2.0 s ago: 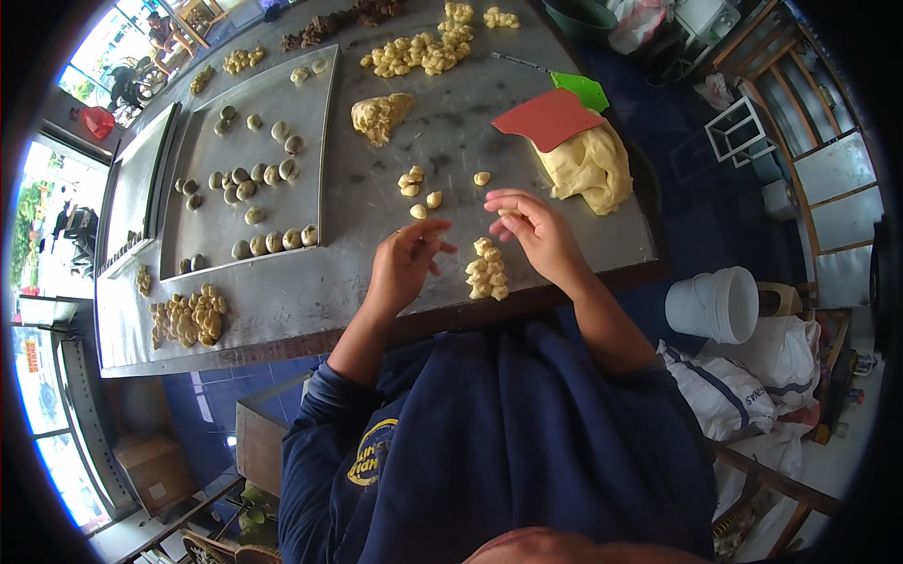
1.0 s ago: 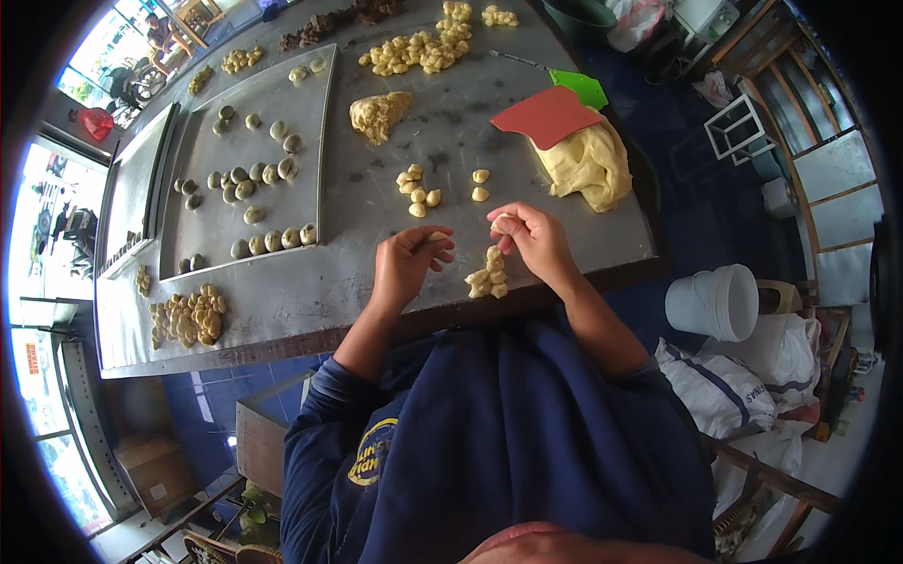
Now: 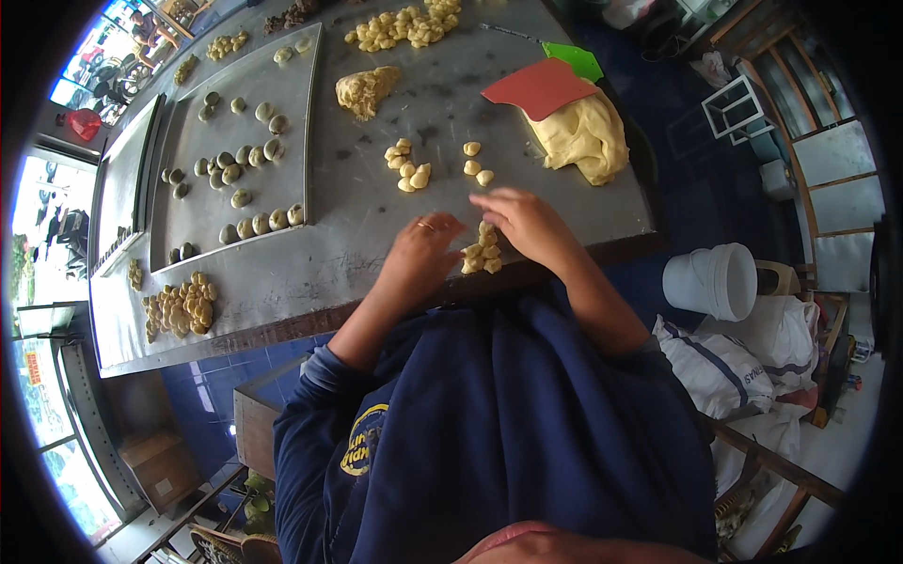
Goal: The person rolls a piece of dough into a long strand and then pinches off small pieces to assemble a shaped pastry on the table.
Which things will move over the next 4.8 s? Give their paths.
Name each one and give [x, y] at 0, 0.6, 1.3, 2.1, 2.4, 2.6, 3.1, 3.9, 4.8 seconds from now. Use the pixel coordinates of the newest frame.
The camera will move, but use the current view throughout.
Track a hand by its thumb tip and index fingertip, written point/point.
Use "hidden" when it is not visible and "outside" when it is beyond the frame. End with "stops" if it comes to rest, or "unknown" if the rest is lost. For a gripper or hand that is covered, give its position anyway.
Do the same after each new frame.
left hand: [453, 250]/[458, 225] [450, 237]/[455, 226] [429, 215]/[440, 204] [465, 264]/[471, 250] [447, 240]/[453, 234] [450, 241]/[451, 230] [439, 226]/[434, 211] [470, 256]/[466, 244] [432, 223]/[443, 216]
right hand: [488, 217]/[475, 196] [492, 213]/[488, 206] [520, 190]/[505, 186] [492, 236]/[491, 227] [493, 217]/[485, 213] [501, 210]/[489, 198] [510, 210]/[500, 198] [484, 262]/[486, 245] [513, 202]/[499, 193]

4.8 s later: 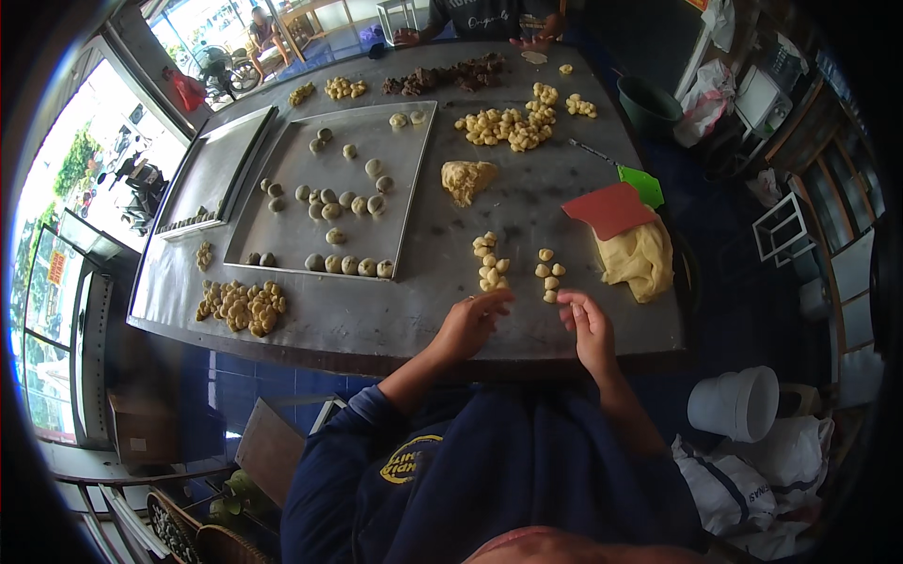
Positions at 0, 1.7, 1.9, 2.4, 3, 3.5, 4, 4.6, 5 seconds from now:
red dough scraper: [611, 209] [611, 209] [611, 209] [611, 209] [611, 209] [617, 163] [651, 255] [640, 243] [641, 259]
large yellow dough mass: [638, 258] [638, 258] [638, 258] [638, 258] [638, 258] [638, 258] [638, 258] [614, 242] [610, 244]
bunch of small dough balls: [514, 269] [572, 252] [509, 307] [202, 258] stops
left hand: [500, 310]/[509, 306] [407, 329]/[410, 318] [421, 333]/[423, 325] [413, 332]/[414, 320] [400, 329]/[402, 318] [389, 331]/[391, 318] stops
right hand: [569, 306]/[560, 297] [548, 254]/[550, 245] [456, 302]/[457, 315] [220, 272]/[211, 231] [633, 226]/[646, 178] [631, 185]/[630, 180] [660, 256]/[667, 249] [633, 230]/[635, 218] [634, 234]/[636, 229]

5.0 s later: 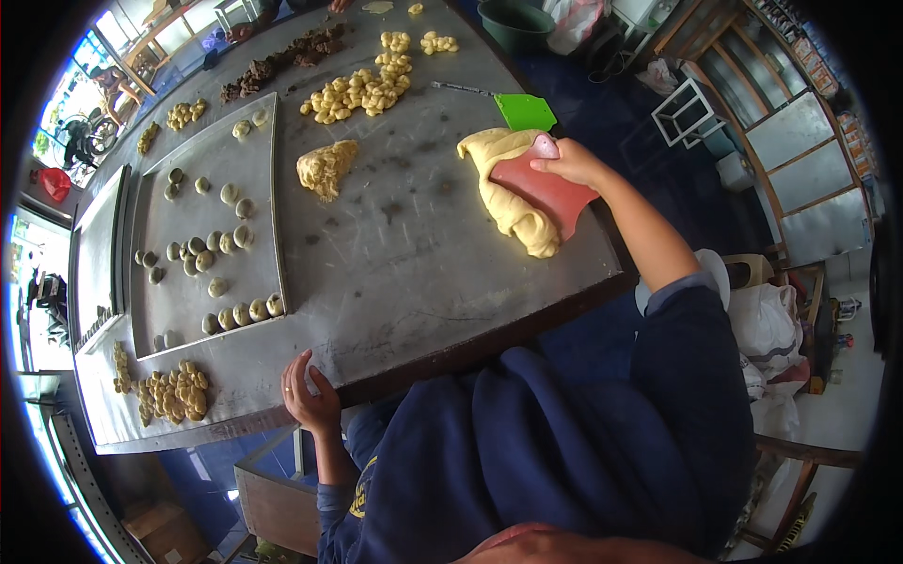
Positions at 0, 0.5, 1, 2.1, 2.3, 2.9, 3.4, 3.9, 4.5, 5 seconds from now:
red dough scraper: [547, 190] [501, 212] [398, 257] [539, 156] [538, 167] stops
long dough strand: hidden [469, 240] [416, 279] [406, 306] [404, 311] [353, 267] [386, 245] [402, 308] [416, 325] [384, 256]
large yellow dough mass: [508, 183] [491, 168] stops
left hand: [309, 368]/[305, 354] [308, 362]/[305, 348] [310, 362]/[310, 350] [425, 293]/[435, 254] [402, 320]/[404, 290] [431, 231]/[405, 182] [435, 238]/[390, 208] [395, 319]/[392, 293] [456, 348]/[415, 289] [367, 241]/[352, 205]
right hand: [532, 165]/[532, 158] [487, 185]/[488, 178] [419, 258]/[427, 249] [522, 192]/[523, 149] [523, 220]/[526, 173] [512, 295]/[515, 264] [467, 236]/[455, 206] [425, 307]/[400, 288] [438, 343]/[421, 305] [388, 233]/[385, 180]

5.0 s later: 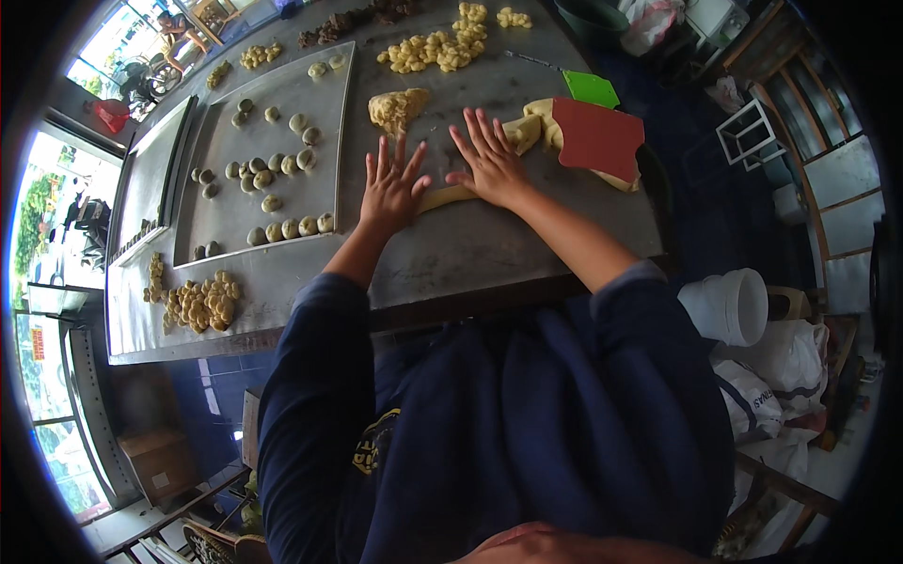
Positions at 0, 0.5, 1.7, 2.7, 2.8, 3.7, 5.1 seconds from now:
long dough strand: [443, 196] [474, 262] [466, 251] [413, 269] [414, 269] [406, 274] [417, 273]
black cable: hidden hidden hidden [367, 537] [358, 536] [270, 544] hidden
left hand: [429, 182]/[420, 146] [390, 298]/[395, 269] [455, 263]/[462, 233] [339, 494]/[340, 486] [329, 491]/[331, 480] [220, 473]/[226, 413] [383, 257]/[399, 207]
right hand: [451, 178]/[455, 128] [548, 266]/[545, 241] [506, 240]/[501, 229] [509, 243]/[503, 233] [509, 244]/[503, 234] [501, 258]/[495, 246] [493, 251]/[488, 237]

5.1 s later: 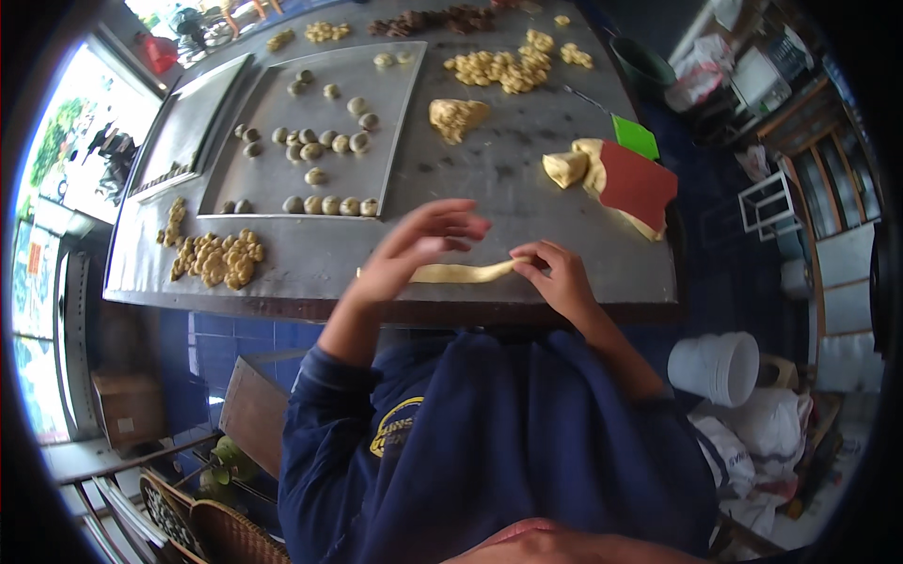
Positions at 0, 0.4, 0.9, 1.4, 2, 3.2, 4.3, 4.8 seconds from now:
long dough strand: [449, 274] [429, 273] [419, 276] [420, 274] [416, 275] [426, 272] [431, 274] [435, 275]
left hand: [433, 249]/[454, 207] [511, 266]/[508, 239] [491, 253]/[483, 234] [490, 260]/[492, 240] [477, 255]/[469, 235] [472, 253]/[472, 236] [472, 266]/[473, 247] [492, 269]/[493, 251]
right hand: [521, 267]/[519, 254] [516, 266]/[516, 249] [537, 244]/[531, 233] [506, 264]/[501, 238] [537, 247]/[535, 233] [530, 264]/[528, 248] [524, 274]/[521, 254] [502, 280]/[503, 266]

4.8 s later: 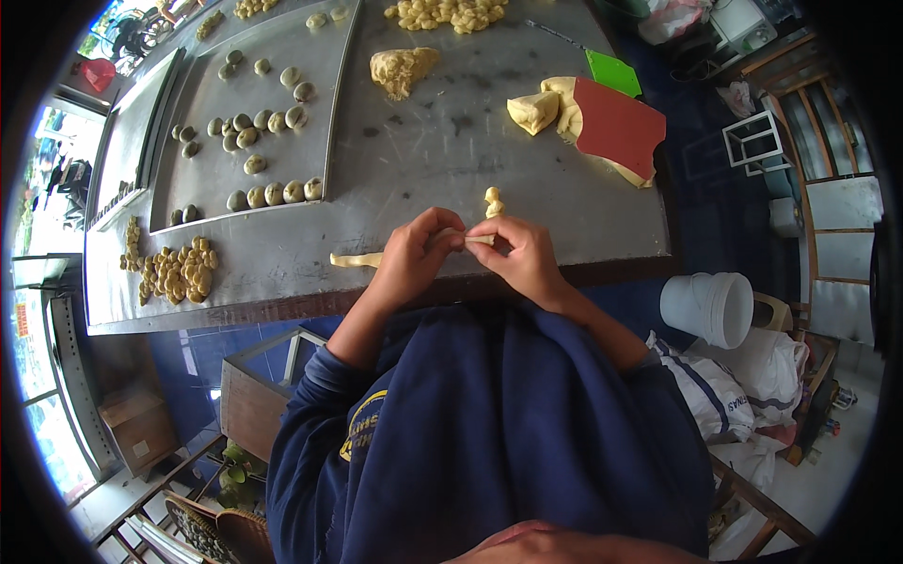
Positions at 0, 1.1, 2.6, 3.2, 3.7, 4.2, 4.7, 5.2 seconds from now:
long dough strand: [395, 254] [406, 252] [433, 231] [444, 235] [436, 227] [445, 237] [423, 232] [446, 242]
small dough piece: hidden hidden hidden [484, 249] [506, 198] stops
small dough piece: hidden hidden hidden hidden hidden [481, 245] [510, 207] [511, 209]
left hand: [459, 239]/[458, 218] [462, 240]/[463, 229] [451, 231]/[440, 214] [448, 230]/[450, 215] [447, 235]/[442, 211] [457, 238]/[454, 225] [437, 232]/[424, 215] [466, 243]/[468, 228]
right hand: [472, 249]/[471, 233] [477, 252]/[478, 241] [506, 269]/[504, 244] [486, 249]/[483, 244] [506, 205]/[500, 186] [476, 250]/[475, 240] [512, 215]/[510, 192] [473, 252]/[472, 233]

